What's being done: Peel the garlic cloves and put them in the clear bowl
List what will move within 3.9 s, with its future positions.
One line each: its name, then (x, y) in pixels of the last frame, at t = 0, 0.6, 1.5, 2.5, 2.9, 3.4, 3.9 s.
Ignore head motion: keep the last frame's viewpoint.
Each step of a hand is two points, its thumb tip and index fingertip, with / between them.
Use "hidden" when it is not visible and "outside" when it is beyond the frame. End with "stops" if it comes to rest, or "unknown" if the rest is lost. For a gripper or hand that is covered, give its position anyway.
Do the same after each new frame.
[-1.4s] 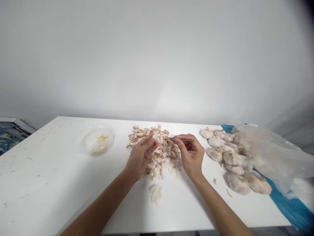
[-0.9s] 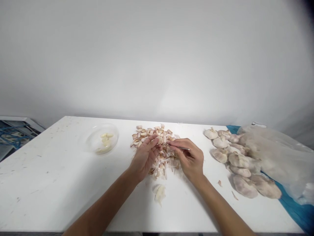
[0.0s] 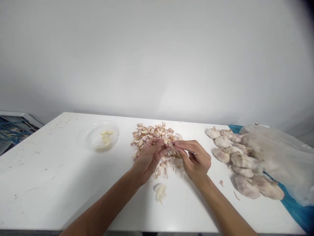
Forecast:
small thin metal blade: (180, 147) (180, 147) (181, 146) (185, 145) (184, 145) (181, 147) (192, 137)
left hand: (165, 140)/(161, 142) (165, 140)/(161, 142) (169, 142)/(161, 143) (170, 143)/(159, 143) (169, 142)/(160, 142) (170, 144)/(161, 143) (172, 147)/(165, 143)
right hand: (177, 149)/(177, 146) (177, 149)/(177, 146) (181, 149)/(178, 147) (178, 145)/(178, 141) (180, 145)/(179, 142) (181, 150)/(175, 149) (191, 140)/(190, 137)

